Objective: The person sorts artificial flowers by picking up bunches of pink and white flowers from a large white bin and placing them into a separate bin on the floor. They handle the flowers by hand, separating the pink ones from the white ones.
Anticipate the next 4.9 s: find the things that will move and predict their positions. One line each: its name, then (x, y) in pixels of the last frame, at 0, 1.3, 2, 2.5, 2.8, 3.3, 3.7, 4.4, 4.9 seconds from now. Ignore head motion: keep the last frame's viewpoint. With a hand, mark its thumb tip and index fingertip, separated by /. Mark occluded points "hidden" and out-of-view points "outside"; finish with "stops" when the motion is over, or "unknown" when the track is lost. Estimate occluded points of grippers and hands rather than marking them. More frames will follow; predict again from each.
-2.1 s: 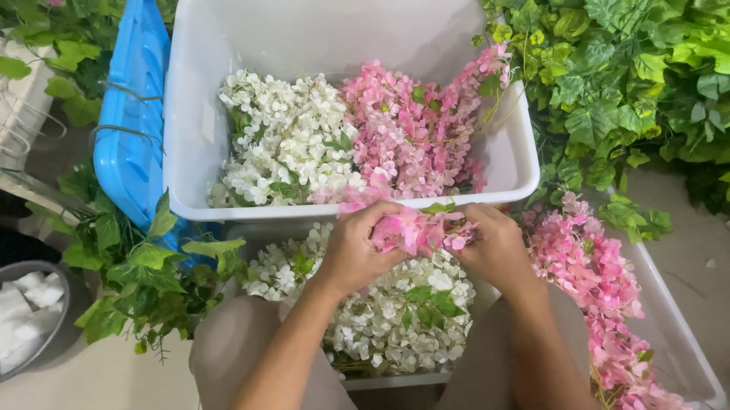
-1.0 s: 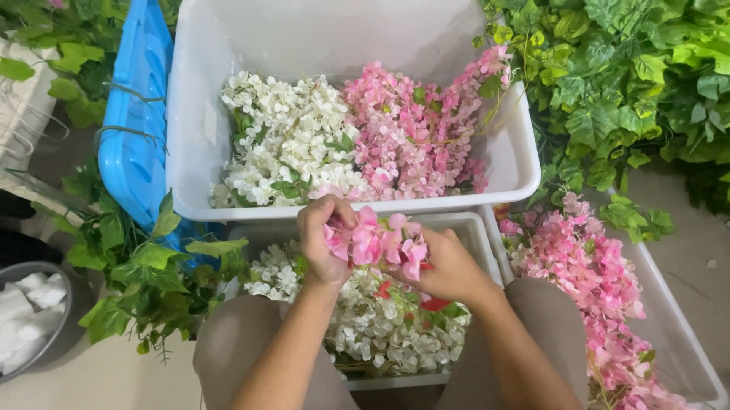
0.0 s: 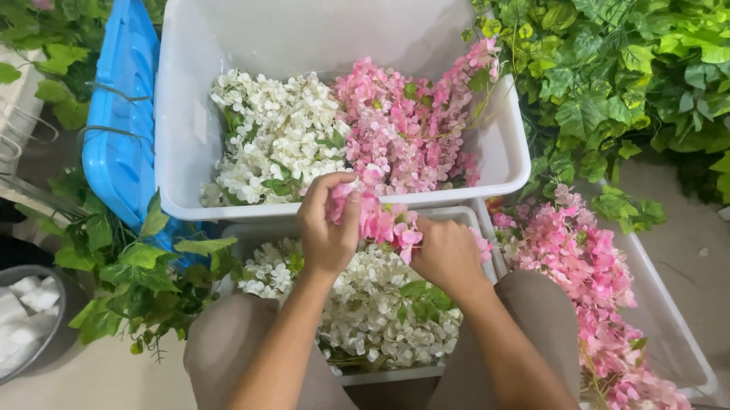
bright pink artificial flower bunch: (388, 223) (438, 179) (424, 235) (471, 224) (590, 253) (636, 300) (607, 301) (591, 282) (591, 282)
left hand: (360, 194)/(359, 184) (373, 246)/(394, 214) (369, 241)/(404, 220) (421, 233)/(442, 199) (532, 246)/(577, 208) (611, 290)/(648, 255) (595, 300)/(598, 262) (549, 299)/(585, 280) (586, 265)/(596, 230)
right hand: (409, 243)/(420, 242) (435, 195)/(522, 164) (425, 252)/(421, 220) (498, 236)/(493, 219) (605, 276)/(614, 252) (640, 324)/(674, 305) (578, 315)/(642, 296) (569, 340)/(595, 304) (575, 285)/(620, 257)

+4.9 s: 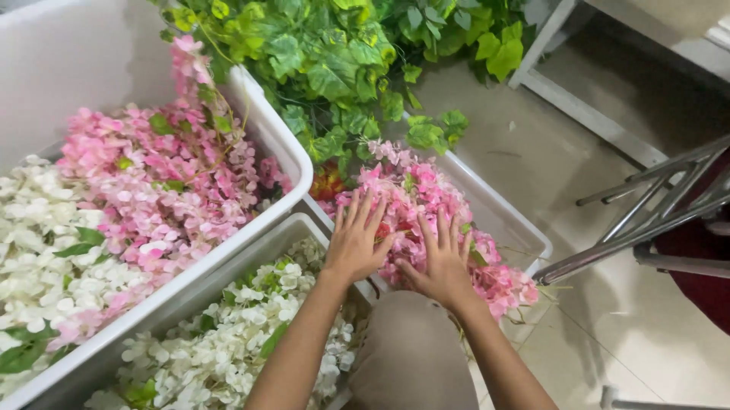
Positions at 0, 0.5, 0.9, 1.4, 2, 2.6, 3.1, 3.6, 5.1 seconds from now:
pale pink artificial flower sprig: hidden hidden (110, 253) (110, 253) (110, 244) (107, 237) (158, 216) (119, 276) (432, 221)
left hand: (395, 238)/(387, 198) (204, 262)/(133, 208) (126, 297)/(49, 263) (125, 275)/(64, 250) (116, 277)/(70, 251) (112, 279)/(92, 261) (136, 320)/(136, 306) (132, 349)/(33, 300) (408, 255)/(422, 199)
right hand: (394, 264)/(417, 213) (220, 257)/(194, 186) (138, 288)/(115, 231) (152, 281)/(145, 224) (152, 267)/(161, 201) (120, 225)/(128, 216) (187, 184)/(188, 180) (188, 232)/(182, 224) (419, 256)/(444, 219)

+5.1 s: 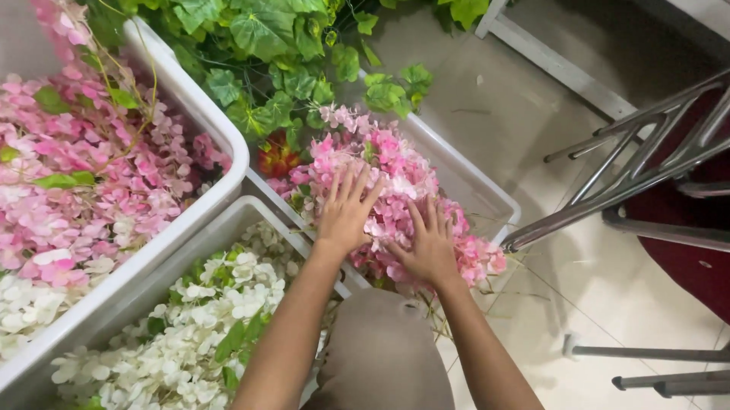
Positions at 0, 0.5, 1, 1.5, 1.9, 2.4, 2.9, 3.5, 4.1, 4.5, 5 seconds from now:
long-stemmed pink artificial flower garland: hidden hidden hidden hidden (40, 219) (40, 219) (32, 230) outside outside (25, 358) outside
left hand: (370, 242)/(382, 180) (389, 244)/(369, 180) (296, 224)/(237, 143) (11, 333)/outside outside outside outside outside (32, 401)/(32, 394) outside outside
right hand: (381, 245)/(407, 202) (380, 237)/(411, 192) (289, 217)/(309, 147) (34, 316)/outside (52, 302)/(27, 256) (23, 318)/outside (9, 294)/(39, 264) outside outside outside/(41, 337) outside

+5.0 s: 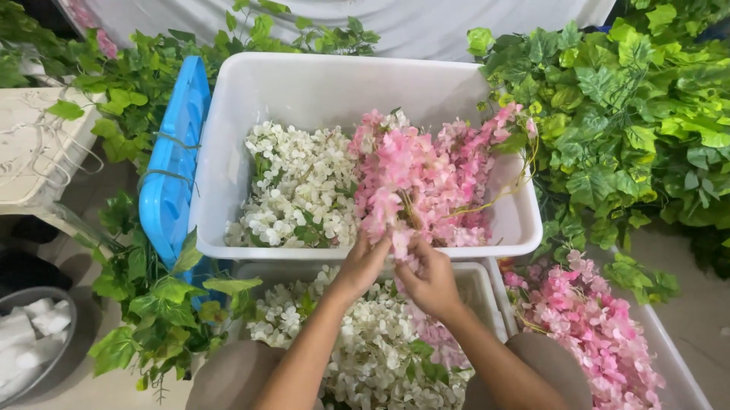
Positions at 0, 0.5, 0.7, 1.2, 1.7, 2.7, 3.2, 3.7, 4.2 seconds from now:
long-stemmed pink artificial flower garland: (399, 222) (394, 232) (390, 233) (387, 218) (402, 193) (404, 194) (396, 193) (402, 168) (384, 165)
left hand: (401, 228)/(371, 228) (369, 234)/(356, 219) (363, 233)/(361, 225) (364, 216)/(357, 215) (379, 224)/(343, 196) (361, 218)/(359, 218) (350, 212)/(351, 211) (372, 228)/(361, 216) (340, 197)/(344, 181)
right hand: (397, 263)/(399, 254) (402, 257)/(400, 236) (421, 244)/(420, 232) (421, 231)/(447, 185) (441, 223)/(449, 211) (431, 242)/(439, 221) (436, 219)/(434, 212) (462, 200)/(460, 194) (471, 205)/(475, 195)

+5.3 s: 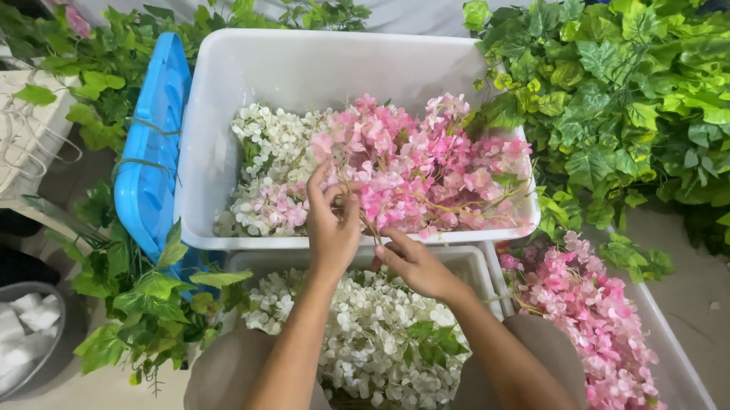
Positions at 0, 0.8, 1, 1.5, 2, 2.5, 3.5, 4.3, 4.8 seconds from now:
long-stemmed pink artificial flower garland: (371, 182) (369, 197) (375, 193) (376, 192) (384, 180) (384, 182) (439, 208) (388, 230) (428, 253)
left hand: (355, 200)/(330, 164) (363, 259)/(355, 231) (364, 254)/(359, 218) (373, 236)/(363, 206) (372, 201)/(373, 202) (345, 204)/(331, 183) (474, 309)/(471, 331) (359, 209)/(366, 236) (467, 297)/(453, 296)
right hand: (383, 248)/(377, 238) (417, 270)/(410, 259) (423, 264)/(421, 255) (475, 213)/(474, 231) (488, 196)/(481, 223) (464, 204)/(451, 197) (446, 207)/(439, 216) (382, 283)/(371, 267) (438, 217)/(443, 233)

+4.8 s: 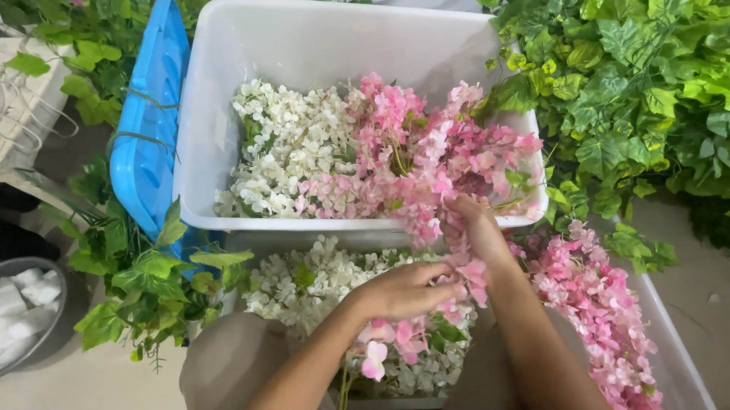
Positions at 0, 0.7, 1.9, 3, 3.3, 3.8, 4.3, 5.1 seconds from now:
long-stemmed pink artificial flower garland: (433, 239) (382, 232) (383, 235) (402, 260) (388, 252) (384, 241) (421, 229) (411, 187)
left hand: (474, 286)/(458, 284) (371, 206)/(364, 190) (383, 203)/(381, 189) (363, 326)/(368, 298) (386, 266)/(384, 254) (391, 209)/(390, 210) (431, 251)/(412, 204) (348, 212)/(397, 230)
right hand: (445, 203)/(450, 220) (416, 225)/(406, 204) (421, 198)/(412, 191) (423, 216)/(414, 202) (376, 264)/(370, 218) (357, 300)/(349, 269) (430, 204)/(417, 220) (361, 313)/(358, 266)

